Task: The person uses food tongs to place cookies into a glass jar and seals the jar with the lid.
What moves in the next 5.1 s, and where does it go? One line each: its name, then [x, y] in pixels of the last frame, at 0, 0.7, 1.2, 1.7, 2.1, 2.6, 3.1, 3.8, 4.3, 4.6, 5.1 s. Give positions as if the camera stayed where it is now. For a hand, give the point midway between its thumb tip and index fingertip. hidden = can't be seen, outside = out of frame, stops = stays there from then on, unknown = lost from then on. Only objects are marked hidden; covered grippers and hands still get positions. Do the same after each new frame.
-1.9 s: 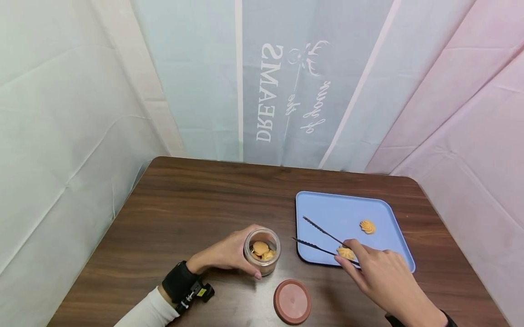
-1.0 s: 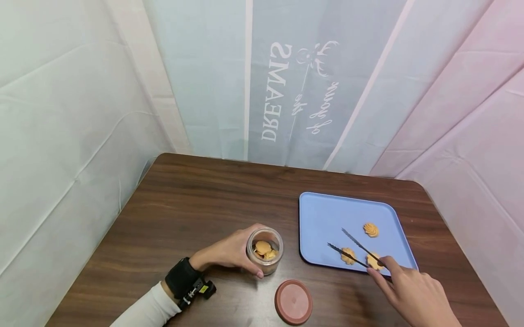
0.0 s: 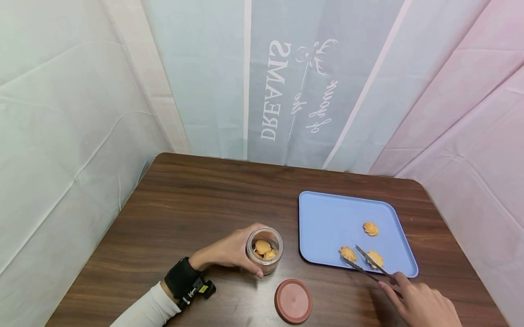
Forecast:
metal food tongs: [376, 271] [373, 270] [371, 266] [376, 261] [377, 257] [375, 252] [369, 248] [347, 248] [325, 253] [313, 254] [305, 253]
golden swirl cookie: [348, 254] [348, 253] [346, 250] [351, 243] [351, 238] [347, 233] [339, 230] [314, 230] [291, 237] [278, 240] [270, 240]
right hand: [394, 292] [391, 293] [391, 289] [394, 278] [397, 274] [394, 272] [388, 266] [365, 263] [343, 264] [329, 265] [320, 261]

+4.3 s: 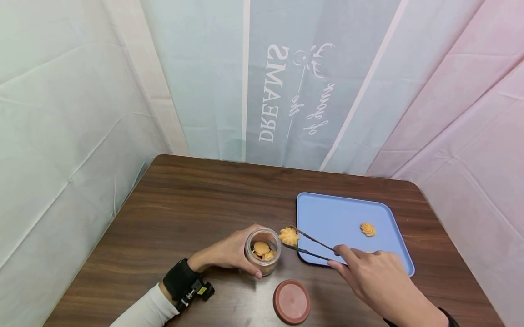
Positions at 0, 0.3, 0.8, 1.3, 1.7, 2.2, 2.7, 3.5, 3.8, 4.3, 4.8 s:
metal food tongs: [323, 253] [312, 253] [304, 252] [304, 251] [313, 247] [330, 248] [350, 249] [383, 261] [391, 266] [400, 275] [398, 278]
golden swirl cookie: [289, 237] [277, 240] [269, 241] [268, 249] stops
right hand: [341, 263] [327, 263] [318, 260] [318, 259] [324, 256] [339, 256] [361, 261] [396, 275] [409, 286] [419, 300] [418, 303]

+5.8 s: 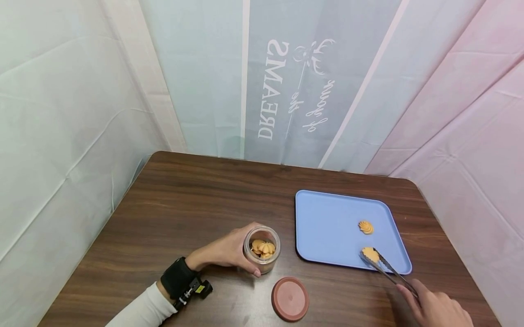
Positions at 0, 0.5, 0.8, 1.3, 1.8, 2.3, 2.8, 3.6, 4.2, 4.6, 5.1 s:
metal food tongs: [394, 273] [391, 267] [384, 261] [368, 255] [350, 253] [328, 254] [308, 256] [304, 255] [309, 252] [323, 247] [339, 244]
golden scalloped cookie: [370, 254] [366, 247] [358, 242] [341, 236] [321, 233] [297, 238] [274, 243] [262, 249] hidden hidden hidden
right hand: [413, 298] [407, 287] [402, 282] [385, 273] [365, 268] [344, 268] [322, 268] [313, 262] [320, 259] [332, 253] [349, 254]

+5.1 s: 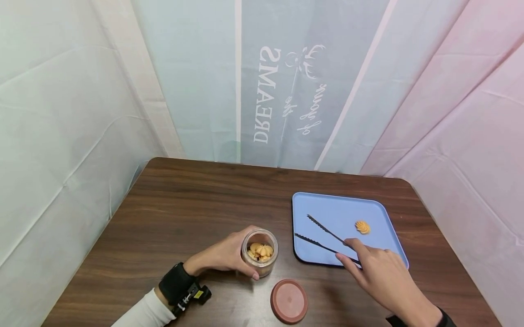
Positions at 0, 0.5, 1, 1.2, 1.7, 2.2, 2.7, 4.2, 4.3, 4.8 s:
metal food tongs: [335, 244] [349, 244] [362, 246] [368, 247] [377, 246] [384, 245] [386, 244] [383, 240] stops
right hand: [345, 253] [359, 253] [374, 257] [380, 257] [390, 257] [402, 256] [403, 256] [397, 251] stops

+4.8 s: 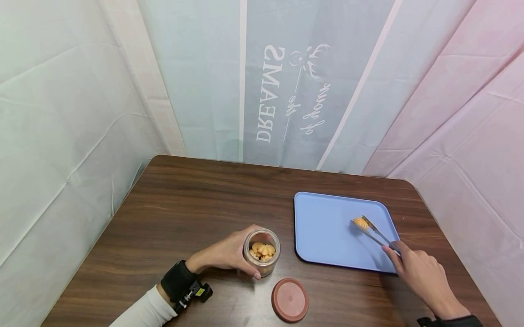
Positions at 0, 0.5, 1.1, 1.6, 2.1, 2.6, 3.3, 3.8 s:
metal food tongs: [382, 239] [380, 239] [371, 238] [364, 237] [345, 240] [331, 247] [301, 253] [299, 254]
golden swirl cookie: [361, 223] [357, 223] [347, 221] [339, 221] [318, 223] [300, 230] [270, 241] [267, 252]
right hand: [396, 252] [393, 252] [384, 250] [376, 250] [358, 251] [344, 257] [314, 264] [310, 262]

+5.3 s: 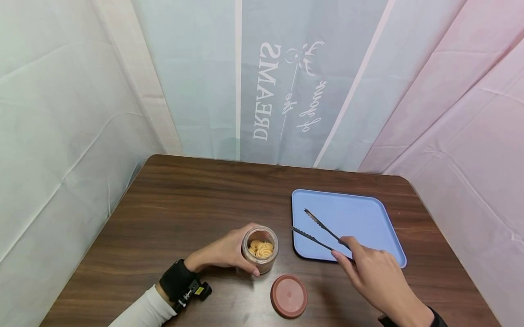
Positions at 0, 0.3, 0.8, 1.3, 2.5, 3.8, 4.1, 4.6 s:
metal food tongs: [332, 241] [338, 240] [348, 241] [350, 244] [352, 248] stops
right hand: [341, 250] [349, 250] [359, 251] [361, 253] [365, 258] [365, 264] stops

